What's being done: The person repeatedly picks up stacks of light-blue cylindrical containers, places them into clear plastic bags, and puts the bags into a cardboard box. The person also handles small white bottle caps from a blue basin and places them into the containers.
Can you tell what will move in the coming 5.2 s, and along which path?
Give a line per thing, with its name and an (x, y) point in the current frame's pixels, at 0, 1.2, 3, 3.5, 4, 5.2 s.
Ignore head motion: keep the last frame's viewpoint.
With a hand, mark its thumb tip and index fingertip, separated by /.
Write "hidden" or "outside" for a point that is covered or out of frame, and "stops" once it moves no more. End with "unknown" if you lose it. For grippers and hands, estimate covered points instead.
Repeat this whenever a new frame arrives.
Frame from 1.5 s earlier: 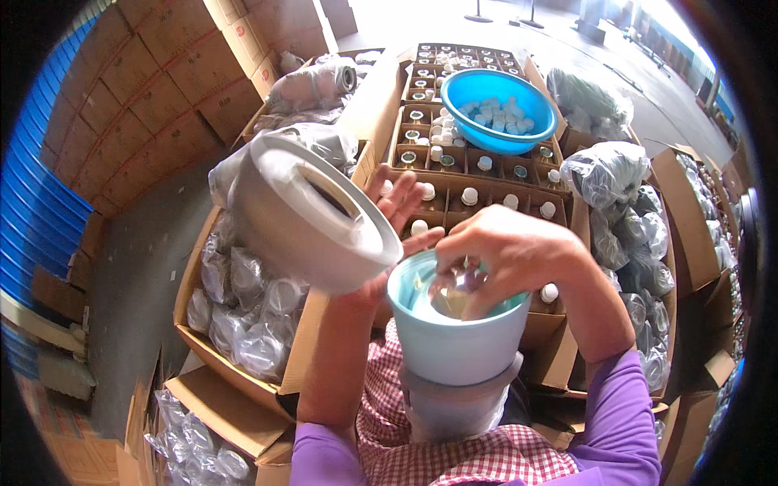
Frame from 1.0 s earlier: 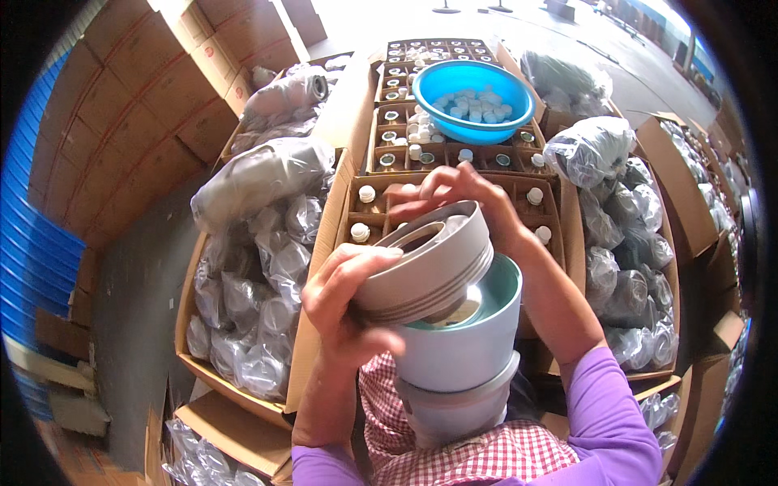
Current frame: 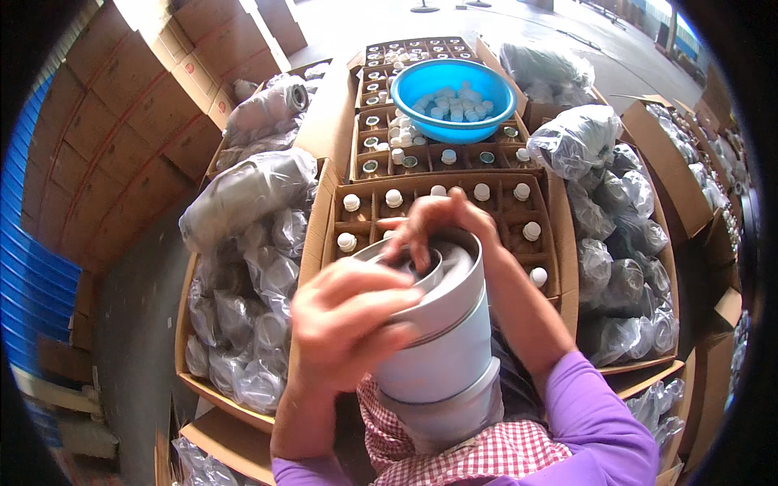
light-blue thermos shell with clear plastic bag: (440, 358) (436, 355) (431, 344) (437, 386) (476, 388) (417, 409)
gray round screw-on lid: (423, 277) (423, 269) (419, 270) (430, 315) (496, 327) hidden
left hand: (422, 332)/(414, 293) (453, 309)/(445, 277) (406, 315)/(402, 288) (352, 260)/(382, 249) (429, 321)/(449, 336) (269, 346)/(276, 346)
right hand: (464, 188)/(406, 240) (441, 198)/(432, 238) (449, 219)/(440, 239) (471, 281)/(441, 272) (490, 315)/(493, 293) (343, 409)/(354, 396)

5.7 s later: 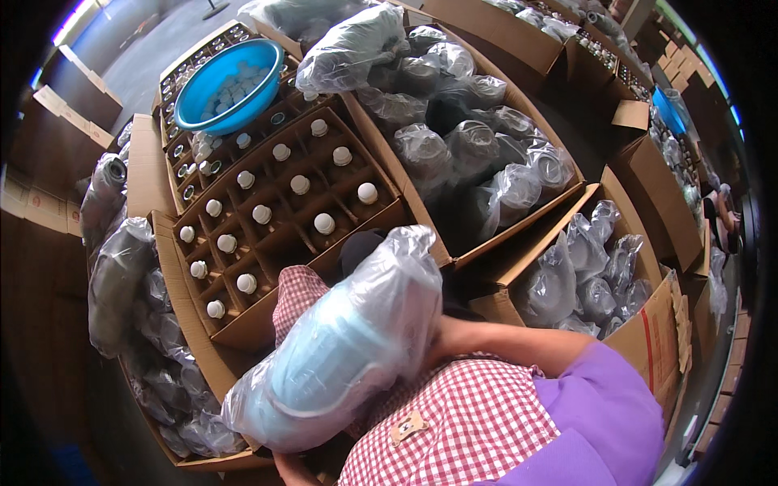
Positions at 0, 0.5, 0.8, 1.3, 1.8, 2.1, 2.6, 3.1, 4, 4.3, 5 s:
light-blue thermos shell with clear plastic bag: (340, 352) (467, 187) (530, 180) (461, 205) stops
gray round screw-on lid: (395, 277) (329, 231) hidden hidden hidden hidden hidden hidden hidden hidden hidden
light-blue thermos shell with clear plastic bag: (502, 202) (502, 202) (502, 202) (502, 202) (498, 206) (495, 209) (505, 192) (516, 183) (302, 294) (364, 294) (243, 355)
gray round screw-on lid: hidden hidden hidden hidden hidden hidden hidden hidden (271, 212) (361, 194) (213, 268)
left hand: (262, 404)/(258, 397) (249, 367)/(248, 372) (265, 355)/(263, 356) (274, 362)/(273, 361) (278, 346)/(277, 347) (280, 340)/(279, 342) (278, 342)/(278, 344) (280, 348)/(281, 350) (294, 350)/(276, 308) (371, 378)/(329, 328) (186, 350)/(195, 329)
right hand: (416, 354)/(399, 334) (533, 194)/(530, 183) (568, 183)/(565, 170) (512, 161)/(497, 153) (526, 218)/(525, 213) (520, 225)/(524, 217) (501, 231)/(498, 230) (496, 217)/(490, 214) (341, 230)/(311, 227) (374, 214)/(356, 202) (200, 290)/(225, 263)

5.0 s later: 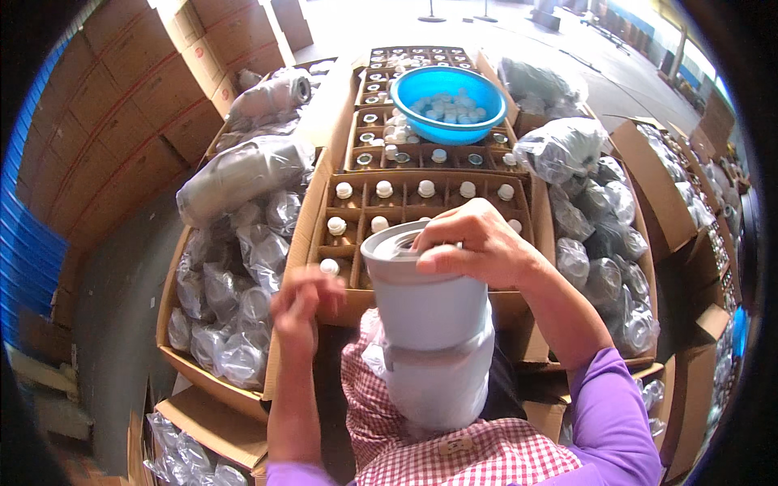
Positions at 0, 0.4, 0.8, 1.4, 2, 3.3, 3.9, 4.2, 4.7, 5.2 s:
light-blue thermos shell with clear plastic bag: (434, 340) (418, 299) (418, 299) (439, 294) (425, 310) (425, 310) (425, 310) (429, 317) (426, 317) (440, 313)
gray round screw-on lid: (413, 250) (425, 246) (417, 246) (410, 223) (373, 210) (275, 264) (344, 194) (412, 236) (412, 238) (438, 230)
silver glass thermos liner: hidden hidden hidden hidden (462, 282) (422, 221) (422, 260) hidden hidden hidden
left hand: (321, 293)/(339, 282) (249, 244)/(323, 137) (273, 228)/(319, 139) (461, 281)/(399, 156) (360, 216)/(368, 175) (331, 217)/(358, 208) (312, 244)/(286, 196) (413, 280)/(394, 212) (380, 261)/(389, 220) (458, 233)/(432, 220)
right hand: (421, 264)/(437, 256) (484, 209)/(453, 161) (504, 215)/(436, 145) (439, 154)/(400, 166) (452, 276)/(452, 267) (479, 240)/(412, 174) (438, 200)/(421, 198) (435, 173)/(434, 195) (460, 175)/(436, 194) (495, 146)/(438, 165)

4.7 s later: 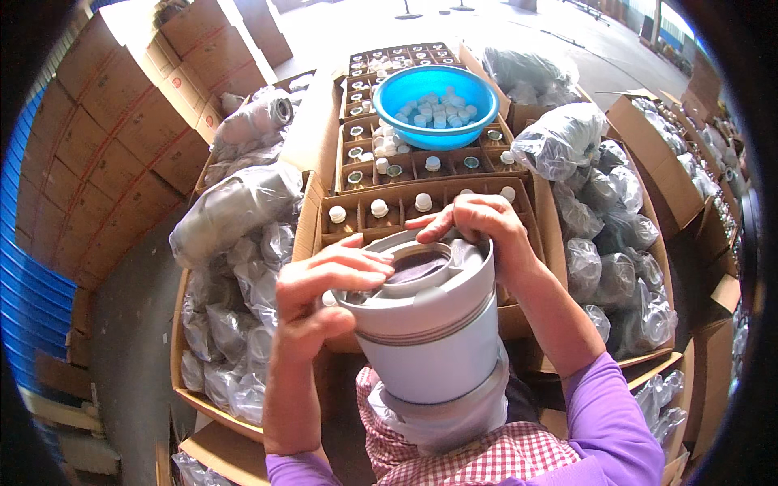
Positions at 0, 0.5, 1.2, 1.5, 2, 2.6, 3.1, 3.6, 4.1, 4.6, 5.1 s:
light-blue thermos shell with clear plastic bag: (435, 364) (449, 362) (438, 358) (441, 356) (442, 354) (454, 362) (442, 358) (453, 354) (454, 361) (479, 412) (505, 368)
gray round screw-on lid: (416, 277) (443, 267) (423, 270) (428, 268) (430, 266) (452, 262) (431, 273) (444, 269) (446, 287) (508, 394) (553, 296)
left hand: (378, 328)/(386, 277) (462, 291)/(434, 271) (396, 302)/(401, 284) (430, 296)/(419, 277) (431, 290)/(421, 280) (479, 279)/(468, 259) (424, 301)/(422, 281) (442, 301)/(433, 277) (368, 248)/(401, 249) (446, 312)/(470, 325) (451, 439)/(457, 400)
right hand: (463, 206)/(439, 228) (501, 168)/(438, 198) (479, 197)/(443, 238) (475, 200)/(447, 237) (486, 194)/(447, 224) (474, 189)/(453, 223) (470, 211)/(465, 240) (474, 199)/(466, 227) (482, 250)/(465, 258) (492, 391)/(498, 351) (570, 271)/(561, 270)

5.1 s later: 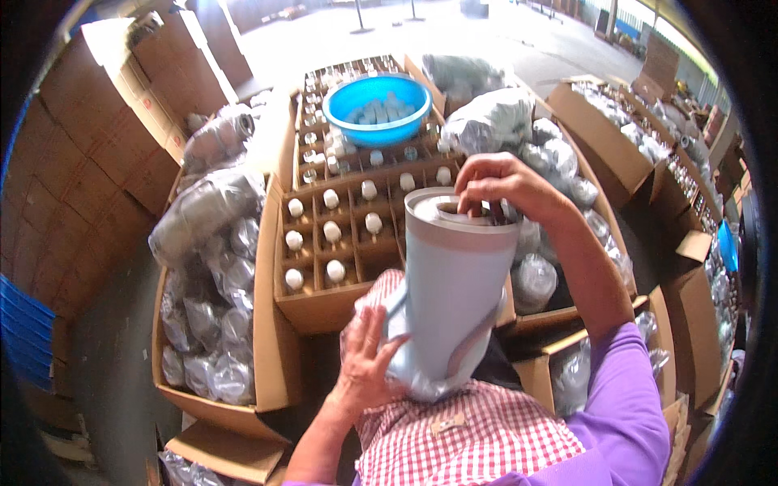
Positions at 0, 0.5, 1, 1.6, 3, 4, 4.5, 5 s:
light-blue thermos shell with clear plastic bag: (447, 304) (390, 306) (405, 332) (645, 246) (582, 271) stops
gray round screw-on lid: (462, 216) (340, 240) (471, 306) hidden hidden hidden hidden hidden
light-blue thermos shell with clear plastic bag: (610, 272) (610, 272) (610, 272) (610, 272) (610, 272) (608, 281) (638, 211) (433, 276)
left hand: (411, 381)/(406, 335) (280, 238)/(284, 251) (313, 323)/(316, 316) (382, 292)/(380, 284) (365, 307)/(368, 300) (373, 306)/(374, 303) (434, 250)/(437, 242) (412, 313)/(381, 245)
right hand: (470, 192)/(466, 196) (426, 219)/(425, 212) (444, 377)/(439, 338) (634, 283)/(645, 275) (599, 301)/(599, 302) (589, 292)/(587, 302) (633, 255)/(645, 248) (482, 246)/(455, 241)

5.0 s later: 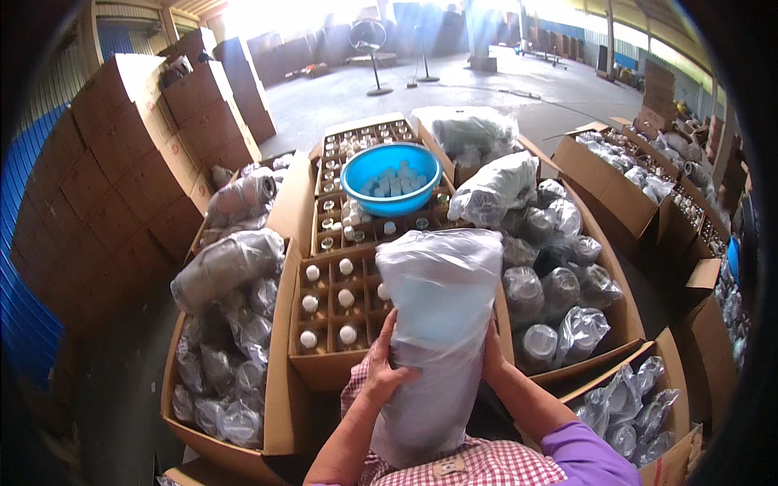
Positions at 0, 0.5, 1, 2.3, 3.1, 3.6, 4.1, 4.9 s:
light-blue thermos shell with clear plastic bag: (435, 340) (445, 359) (377, 353) (368, 357) stops
gray round screw-on lid: (440, 255) (449, 269) (351, 292) (299, 255) (317, 259) (312, 247) (263, 274) (310, 244)
silver glass thermos liner: hidden hidden hidden hidden (468, 312) (360, 217) (361, 220) (373, 291)
left hand: (413, 375)/(388, 313) (422, 440)/(416, 421) (291, 321)/(302, 309) (251, 295)/(266, 258) (303, 258)/(299, 248) (343, 247)/(367, 232) (292, 242)/(326, 218) (260, 252)/(269, 236)
right hand: (480, 312)/(456, 308) (452, 242)/(447, 238) (354, 271)/(351, 287) (339, 206)/(317, 214) (471, 314)/(467, 294) (370, 230)/(344, 203) (392, 186)/(369, 153) (366, 262)/(356, 242)

